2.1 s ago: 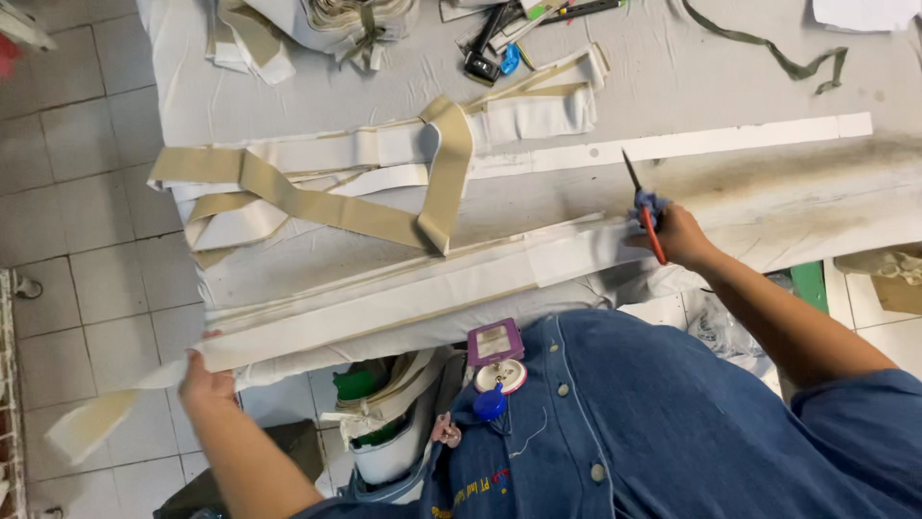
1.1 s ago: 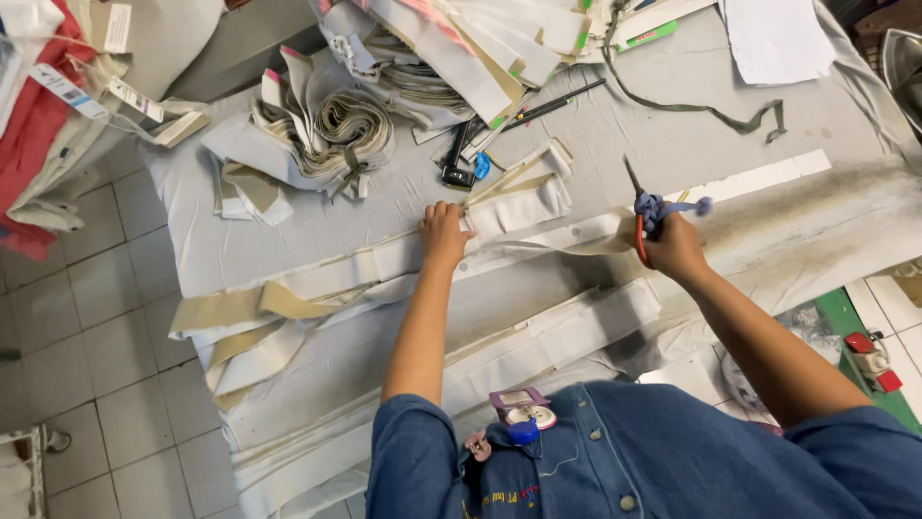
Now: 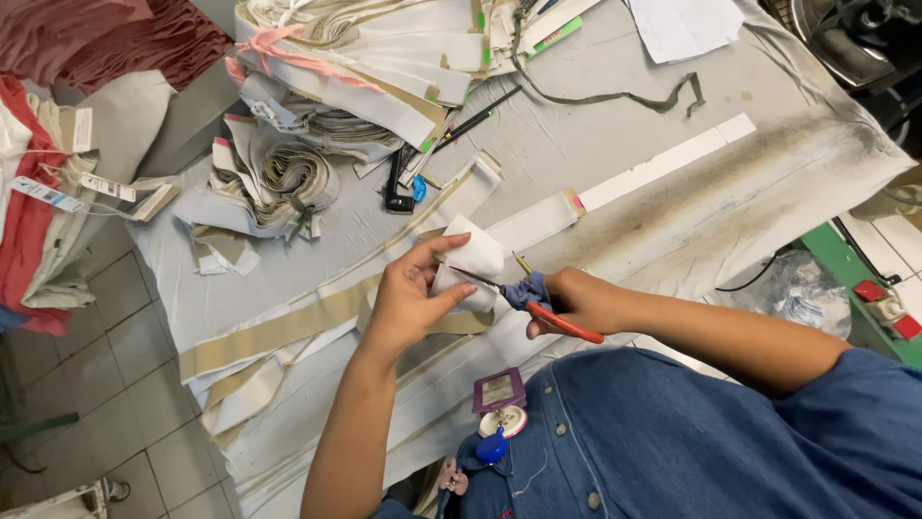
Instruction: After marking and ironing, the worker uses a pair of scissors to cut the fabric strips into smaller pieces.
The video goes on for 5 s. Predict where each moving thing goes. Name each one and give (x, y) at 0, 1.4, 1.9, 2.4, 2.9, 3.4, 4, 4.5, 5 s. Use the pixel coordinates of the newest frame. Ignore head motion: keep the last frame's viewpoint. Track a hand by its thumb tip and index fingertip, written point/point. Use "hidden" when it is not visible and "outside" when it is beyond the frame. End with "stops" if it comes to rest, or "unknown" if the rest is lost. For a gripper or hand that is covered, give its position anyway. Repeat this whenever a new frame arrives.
red-handled scissors wrapped in blue cloth: (524, 296) (705, 125) (749, 92) (577, 268) (460, 249) (481, 206) (636, 46) (551, 264) (610, 275)
yellow pencil: (521, 264) hidden hidden hidden (479, 218) (556, 141) (687, 11) (562, 205) (618, 243)
white and tan fabric strip: (458, 310) (489, 246) (376, 355) (378, 427) (428, 386) stops
white and tan fabric strip: (295, 327) (295, 327) (295, 327) (295, 327) (288, 342) (292, 330) (475, 248) (542, 249) (534, 238)
left hand: (478, 298)/(467, 240) (349, 300)/(396, 234) unknown
right hand: (527, 352)/(543, 327) (632, 242)/(634, 205) (667, 136)/(690, 53) (580, 313)/(590, 294) (473, 270)/(468, 241) (479, 265)/(475, 215) (635, 96)/(651, 56) (550, 265)/(562, 260) (631, 318)/(624, 295)

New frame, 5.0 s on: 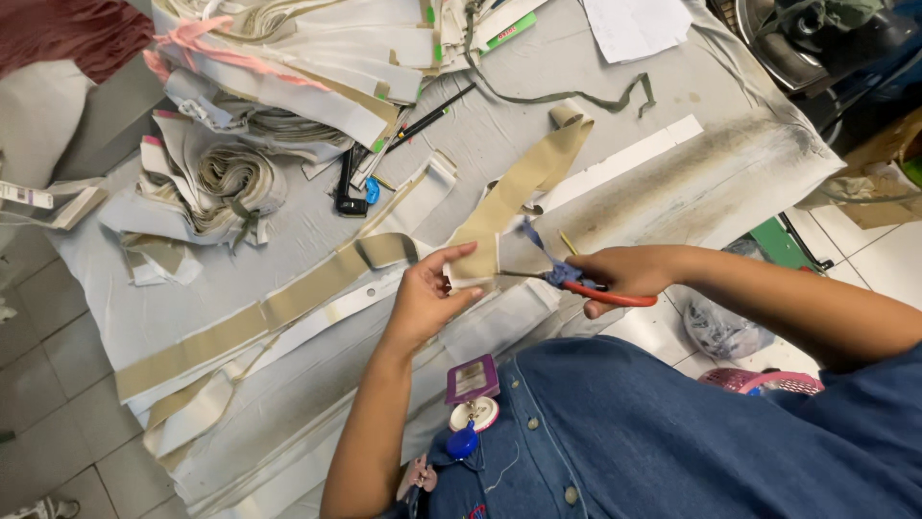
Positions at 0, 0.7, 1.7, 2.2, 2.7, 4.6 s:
red-handled scissors wrapped in blue cloth: (562, 278) (516, 302) (729, 128) (530, 202) (567, 252) hidden
white and tan fabric strip: (468, 259) (437, 282) (322, 247) (203, 474) outside outside
white and tan fabric strip: (267, 316) (267, 316) (267, 316) (267, 316) (267, 316) (340, 262)
left hand: (485, 305)/(472, 249) (491, 331)/(486, 264) (246, 292)/(281, 222) unknown
right hand: (582, 323)/(576, 297) (519, 342)/(542, 324) (655, 175)/(623, 174) (473, 266)/(495, 228) (544, 297)/(556, 290) unknown

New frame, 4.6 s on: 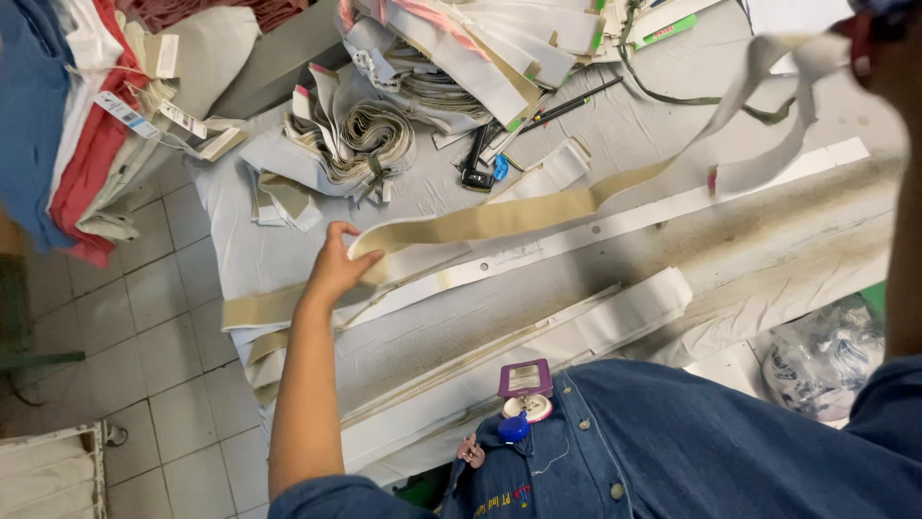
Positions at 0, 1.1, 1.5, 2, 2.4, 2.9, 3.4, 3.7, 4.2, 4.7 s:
red-handled scissors wrapped in blue cloth: hidden (551, 316) (540, 335) (534, 338) (558, 285) (774, 178) (730, 202) (711, 274) (608, 187) (580, 174)
yellow pencil: hidden (554, 282) (541, 301) (559, 260) (573, 225) (688, 183) (662, 174) (653, 171) (642, 168) (611, 164)
white and tan fabric strip: (483, 222) (475, 268) (492, 284) (507, 299) (517, 313) (459, 260) (372, 421) (431, 412) (373, 435) (373, 435)
white and tan fabric strip: hidden (373, 306) (373, 306) (373, 306) (373, 306) (373, 306) (373, 306) (373, 306) (366, 323) (436, 274)
left hand: (378, 266)/(360, 245) (490, 340)/(478, 283) (503, 355)/(495, 296) (517, 369)/(512, 306) (537, 343)/(523, 280) (358, 313)/(415, 238) outside (217, 513)/(228, 518) (340, 298)/(314, 304) (415, 308)/(398, 302)

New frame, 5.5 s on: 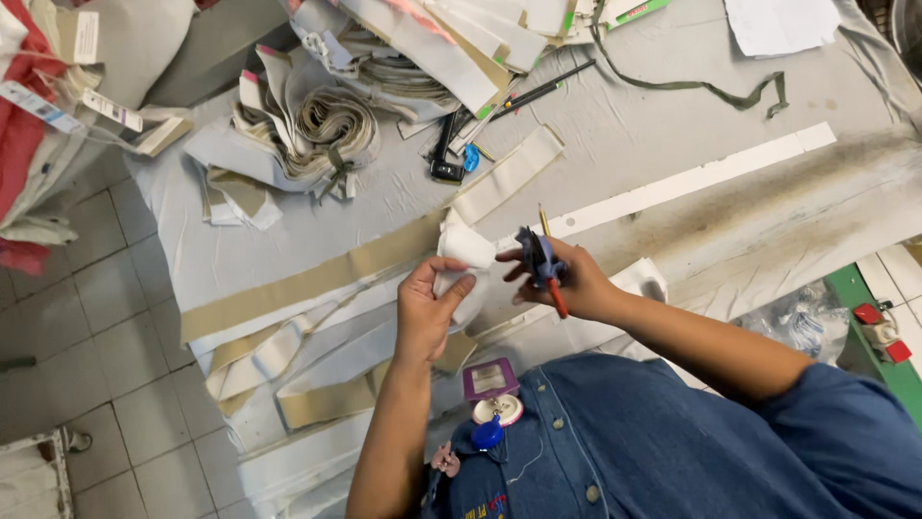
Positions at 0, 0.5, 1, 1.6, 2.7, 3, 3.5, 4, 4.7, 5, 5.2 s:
red-handled scissors wrapped in blue cloth: (542, 259) (496, 259) (516, 342) (499, 348) (760, 157) (762, 204) (560, 262) (683, 12) (524, 232) (611, 148) (529, 255)
yellow pencil: (545, 222) (500, 207) (512, 307) (498, 322) hidden hidden hidden hidden hidden hidden hidden
white and tan fabric strip: (458, 274) (434, 325) (401, 358) (413, 365) (343, 416) (331, 482) (513, 423) stops
white and tan fabric strip: (324, 277) (324, 277) (324, 277) (324, 277) (324, 277) (324, 277) (324, 277) (369, 263) (398, 301) (451, 340) (470, 339)
left hand: (475, 286)/(462, 276) (470, 327)/(457, 318) (461, 356)/(441, 306) (476, 373)/(458, 315) (214, 455)/(202, 429) outside (277, 372)/(260, 366) (354, 268)/(353, 269) (486, 320)/(489, 299) (462, 387)/(463, 352) (486, 356)/(491, 344)
right hand: (514, 308)/(512, 268) (476, 301)/(488, 269) (536, 388)/(537, 361) (507, 395)/(529, 368) (712, 161)/(729, 168) (719, 247)/(728, 242) (555, 292)/(565, 260) (631, 54)/(662, 23) (518, 299)/(520, 263) (607, 196)/(618, 182) (534, 298)/(540, 256)

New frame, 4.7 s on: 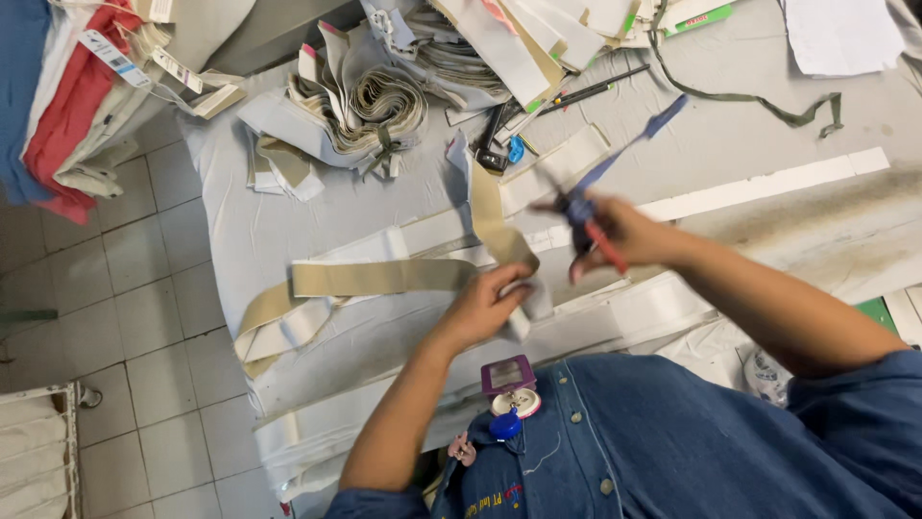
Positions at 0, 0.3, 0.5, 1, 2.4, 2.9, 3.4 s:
red-handled scissors wrapped in blue cloth: (581, 215) (666, 147) (576, 243) (711, 83) (701, 346) (707, 331) (678, 326)
yellow pencil: hidden hidden hidden (743, 51) (703, 314) hidden hidden
white and tan fabric strip: (439, 275) (489, 322) (512, 323) (526, 290) (658, 284) (710, 272) (698, 268)
left hand: (526, 302)/(530, 283) (496, 366)/(498, 333) (523, 338)/(528, 327) (465, 353)/(461, 347) (610, 322)/(604, 272) (644, 323)/(638, 268) (645, 325)/(634, 265)
right hand: (567, 281)/(572, 245) (656, 195)/(669, 182) (575, 287)/(586, 245) (674, 130)/(710, 104) (719, 388)/(702, 374) (735, 371)/(716, 370) (683, 367)/(710, 360)

